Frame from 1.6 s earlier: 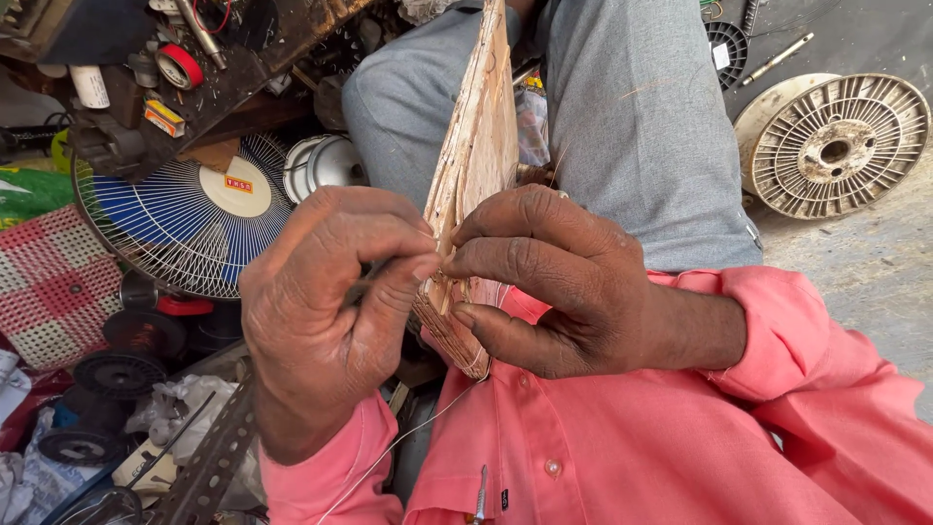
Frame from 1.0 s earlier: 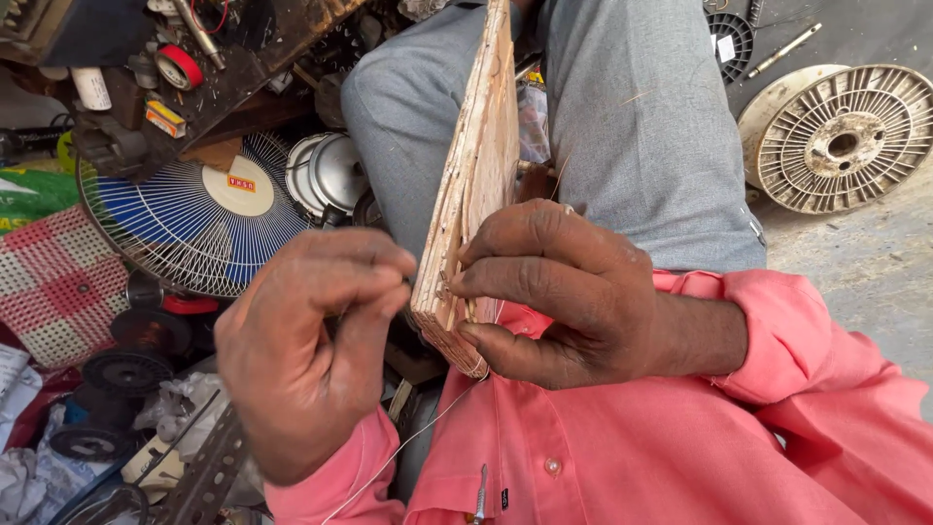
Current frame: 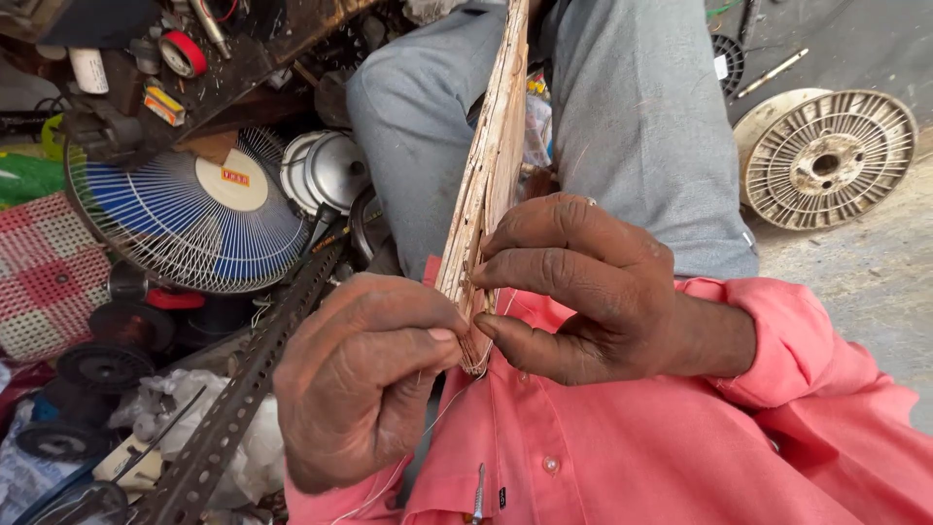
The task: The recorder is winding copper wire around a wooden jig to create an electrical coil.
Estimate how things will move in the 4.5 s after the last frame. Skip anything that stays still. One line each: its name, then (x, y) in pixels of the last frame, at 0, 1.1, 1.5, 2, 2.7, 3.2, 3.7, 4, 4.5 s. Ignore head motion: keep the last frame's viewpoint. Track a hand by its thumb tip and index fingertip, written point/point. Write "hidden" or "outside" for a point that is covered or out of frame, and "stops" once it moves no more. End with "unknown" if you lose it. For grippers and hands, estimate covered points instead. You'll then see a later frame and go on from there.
wooden winding jig board: (490, 175) (485, 181) (473, 183) (486, 180) (491, 184) (462, 191) (477, 175) (462, 185) (464, 177)
copper wire coil: (536, 182) (504, 267) (499, 248) (503, 247) (521, 289) (521, 266) (521, 242) (520, 239) (512, 239)
white string: (415, 445) (416, 392) (428, 394) (451, 411) (414, 440) outside (295, 516) hidden hidden
left hand: (457, 333)/(435, 327) (460, 145)/(439, 153) (414, 193)/(388, 203) (407, 284)/(375, 278) (455, 244)/(431, 244) (466, 335)/(436, 323) (442, 370)/(437, 343) (467, 369)/(458, 339) (495, 356)/(488, 336)
right hand: (481, 317)/(487, 269) (500, 210)/(475, 179) (480, 211)/(442, 159) (489, 201)/(467, 147) (507, 270)/(499, 262) (512, 288)/(508, 268) (522, 265)/(508, 235) (520, 260)/(508, 230) (506, 263)/(493, 225)

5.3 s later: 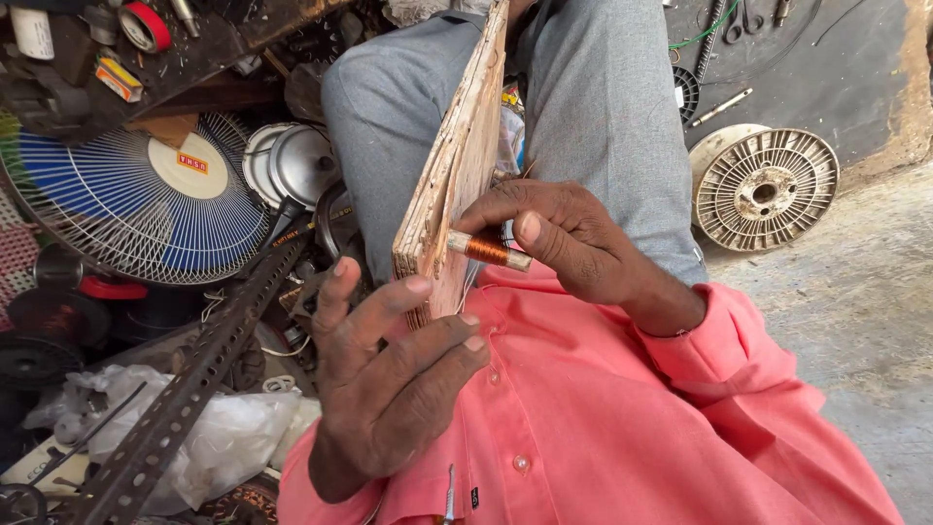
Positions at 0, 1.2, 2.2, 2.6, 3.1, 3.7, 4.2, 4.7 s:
wooden winding jig board: (459, 168) (445, 182) (460, 179) (457, 174) (409, 165) (295, 171) (540, 160) (533, 156)
copper wire coil: (488, 248) (440, 296) (458, 291) (451, 288) (392, 208) (246, 231) (629, 143) (493, 151)
white string: hidden (419, 375) (422, 367) (542, 235) stops
left hand: (478, 355)/(475, 346) (397, 376)/(383, 371) (389, 396)/(372, 378) (390, 385)/(373, 374) (361, 290)/(348, 291) (300, 319)/(289, 311) (449, 217)/(445, 219) (420, 225)/(412, 223)
right hand: (528, 227)/(467, 232) (466, 363)/(419, 276) (472, 267)/(439, 254) (469, 289)/(430, 262) (416, 217)/(383, 192) (305, 231)/(243, 207) (466, 152)/(456, 148) (490, 153)/(485, 143)

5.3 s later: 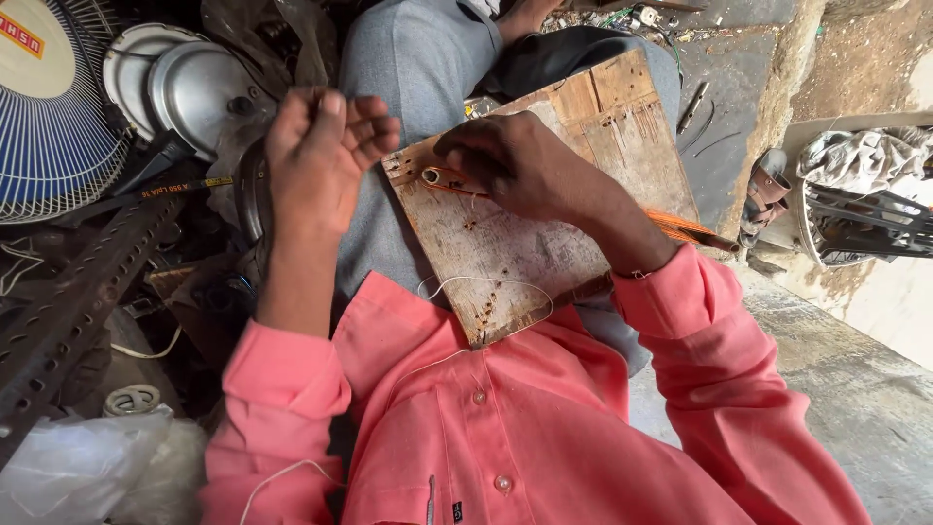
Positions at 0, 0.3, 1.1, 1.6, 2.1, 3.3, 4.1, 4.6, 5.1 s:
wooden winding jig board: (536, 201) (539, 201) (563, 185) (571, 183) (583, 179) (564, 189) (556, 199) (555, 198) (545, 207)
copper wire coil: (649, 220) (656, 222) (611, 204) (652, 202) (645, 198) (605, 198) (598, 204) (565, 192) (545, 195)
white string: (503, 283) (503, 283) (503, 283) (503, 283) (503, 283) (503, 283) (503, 333) (474, 353) (452, 325)
left hand: (329, 93)/(335, 99) (344, 114)/(341, 120) (429, 147)/(427, 97) (472, 152)/(471, 158) (475, 154)/(481, 152) (470, 155)/(467, 168) (470, 161)/(462, 180) stops
right hand: (455, 159)/(444, 150) (456, 177)/(452, 167) (497, 173)/(494, 158) (507, 167)/(498, 161) (506, 175)/(511, 160) (770, 257)/(784, 244) (587, 297)/(585, 287) (612, 211)/(595, 206) (528, 161)/(516, 156)

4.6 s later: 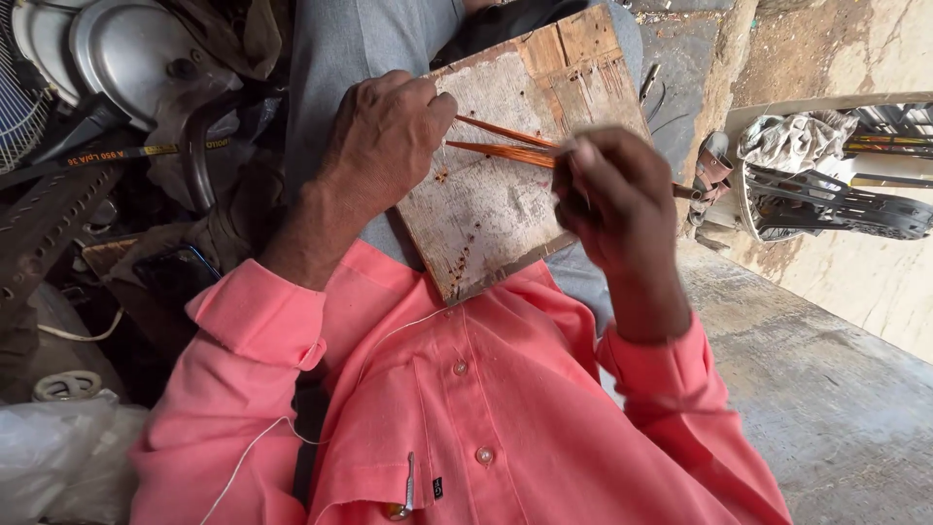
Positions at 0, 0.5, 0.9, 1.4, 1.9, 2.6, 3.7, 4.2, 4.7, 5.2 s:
wooden winding jig board: (518, 153) (508, 161) (515, 164) (537, 163) (544, 162) (554, 144) (546, 147) (528, 159) (537, 168) (536, 160)
copper wire coil: (528, 147) (508, 150) (530, 154) (544, 151) (555, 155) (607, 161) (607, 165) (600, 173) stops
white string: (437, 312) (412, 290) (419, 277) (421, 265) (422, 268) (421, 269) (416, 270) (401, 304) (351, 251) (373, 234)
left hand: (425, 108)/(418, 132) (428, 108)/(421, 130) (436, 116)/(437, 121) (469, 134)/(449, 132) (472, 136)/(442, 138) (476, 91)/(453, 101) (446, 81)/(441, 72) outside unknown
right hand: (578, 153)/(561, 150) (490, 113)/(478, 108) (473, 138)/(469, 139) (480, 134)/(473, 133) (481, 132)/(474, 130) (475, 134)/(478, 110) (474, 135)/(467, 110) (476, 132)/(462, 118) (474, 138)/(465, 124) (474, 142)/(464, 125)

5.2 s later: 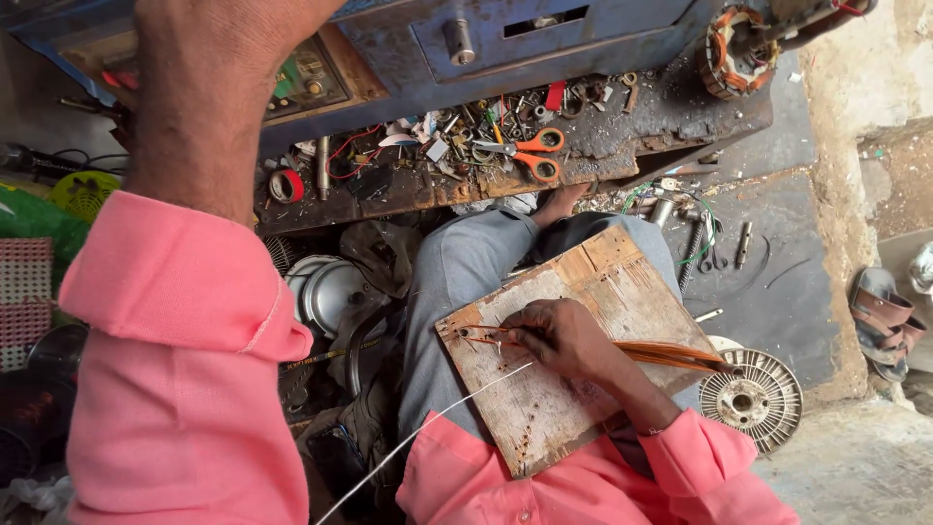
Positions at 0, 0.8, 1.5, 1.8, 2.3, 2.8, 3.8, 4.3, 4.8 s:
wooden winding jig board: (571, 347) (575, 330) (573, 333) (572, 330) (572, 330) (565, 331) (564, 327) (563, 333) (570, 343)
copper wire coil: (630, 350) (652, 343) (588, 334) (650, 334) (636, 333) (638, 336) (641, 335) (642, 337) (649, 341)
white string: (430, 423) (452, 445) (459, 427) (465, 415) (466, 413) (456, 425) (466, 429) (458, 452) (528, 360)
left hand: (378, 76)/(346, 50) (495, 314)/(503, 302) (492, 309)/(497, 304) (490, 319)/(491, 295) (466, 329)/(476, 299) (455, 321)/(455, 310) (429, 322)/(425, 323) (477, 356)/(476, 352) (514, 332)/(492, 328)
right hand: (518, 339)/(510, 327) (516, 313)/(511, 315) (513, 312)/(509, 318) (513, 318)/(503, 317) (511, 318)/(503, 310) (519, 319)/(513, 313) (518, 319)/(514, 313) (519, 316)/(512, 311) (510, 316)/(509, 320)

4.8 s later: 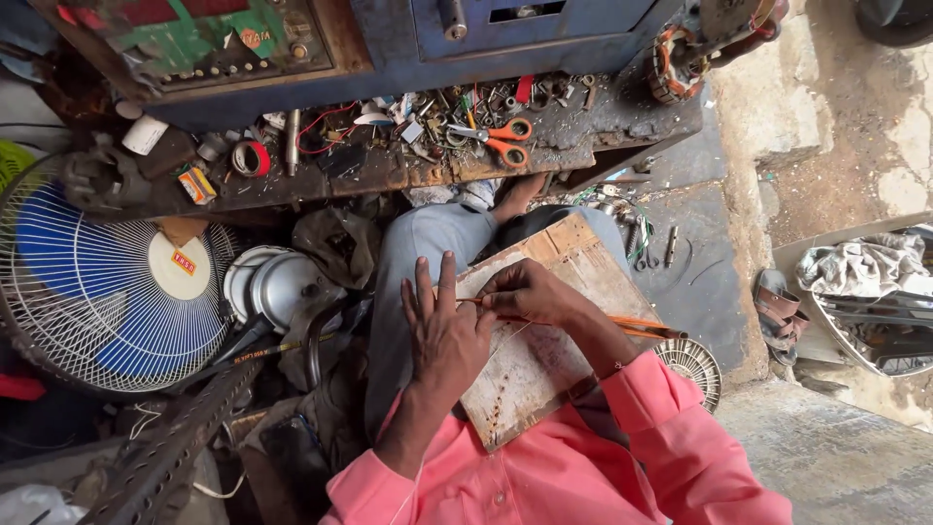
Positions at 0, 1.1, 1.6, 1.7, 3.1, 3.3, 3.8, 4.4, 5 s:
copper wire coil: (615, 322) (600, 319) (624, 322) (624, 322) (609, 319) (609, 321) (619, 321) (540, 318) (614, 323)
white string: (503, 344) (453, 394) (460, 390) (467, 380) (440, 396) (439, 395) (437, 396) (494, 344) (485, 361)
left hand: (491, 315)/(468, 313) (467, 274)/(458, 272) (479, 309)/(469, 303) (486, 314)/(468, 309) (459, 298)/(465, 292) (461, 300)/(461, 298) (463, 298)/(460, 290) (480, 314)/(464, 307) (472, 311)/(457, 303)
right hand: (484, 304)/(482, 309) (496, 306)/(485, 287) (485, 301)/(480, 303) (483, 300)/(479, 304) (484, 304)/(481, 302) (482, 304)/(479, 303) (474, 301)/(475, 301) (471, 297)/(468, 299) (490, 292)/(487, 283)

